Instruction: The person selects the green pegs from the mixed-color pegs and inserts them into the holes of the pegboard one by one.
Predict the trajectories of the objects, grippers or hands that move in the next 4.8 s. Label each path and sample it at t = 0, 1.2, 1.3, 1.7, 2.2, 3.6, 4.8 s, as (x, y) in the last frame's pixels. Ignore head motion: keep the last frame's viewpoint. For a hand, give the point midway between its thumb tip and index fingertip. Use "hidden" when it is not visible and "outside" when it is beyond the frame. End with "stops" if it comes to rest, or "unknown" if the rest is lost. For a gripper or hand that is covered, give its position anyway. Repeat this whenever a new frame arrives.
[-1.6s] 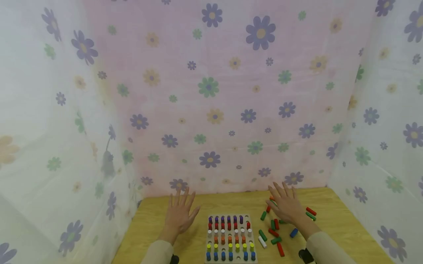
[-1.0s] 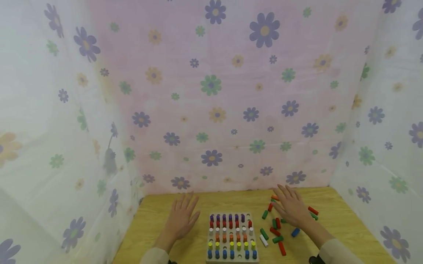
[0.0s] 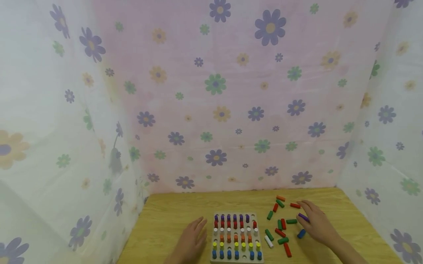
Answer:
green cylindrical peg: (319, 216) (319, 216) (319, 216) (319, 216) (319, 216) (318, 214) (277, 205)
left hand: (202, 226) (210, 237) stops
right hand: (291, 209) (318, 215) (319, 215) (321, 217) (318, 217) (317, 217) (277, 206)

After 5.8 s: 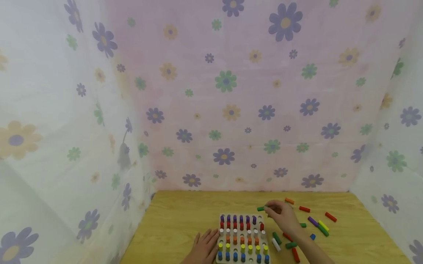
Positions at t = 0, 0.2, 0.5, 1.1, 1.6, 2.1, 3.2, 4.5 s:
green cylindrical peg: (261, 208) (257, 210) (253, 211) (237, 211) (231, 210) (224, 210) (224, 213) (223, 214)
right hand: (260, 207) (256, 208) (251, 209) (235, 209) (229, 209) (222, 208) (222, 210) (221, 212)

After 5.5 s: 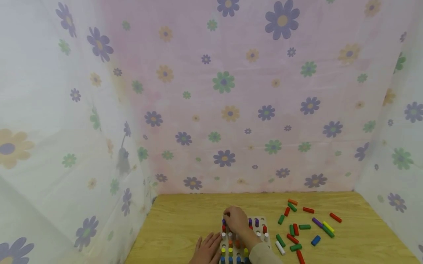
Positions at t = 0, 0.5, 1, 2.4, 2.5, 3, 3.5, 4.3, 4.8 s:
right hand: (219, 215) (221, 213) (229, 214) (278, 215) (280, 213) (289, 209) (290, 209) unknown

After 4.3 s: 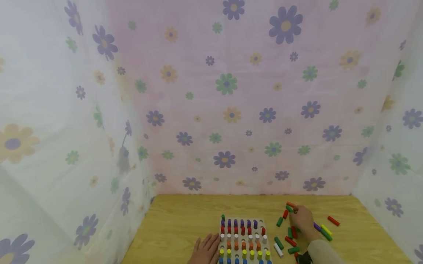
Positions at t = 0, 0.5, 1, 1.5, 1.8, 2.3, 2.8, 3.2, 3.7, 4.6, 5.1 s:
green cylindrical peg: (290, 209) (289, 209) (290, 209) (293, 208) (293, 206) (280, 210) (267, 211) (254, 215) (243, 217) (231, 216) (231, 216)

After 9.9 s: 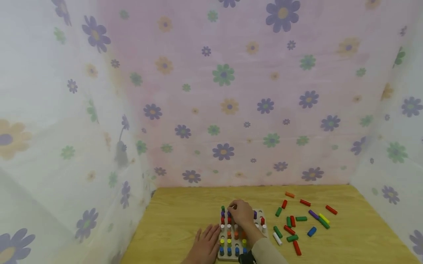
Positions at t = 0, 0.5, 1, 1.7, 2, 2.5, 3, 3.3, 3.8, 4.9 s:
right hand: (224, 207) (225, 207) (231, 212) (269, 220) (285, 218) (300, 216) stops

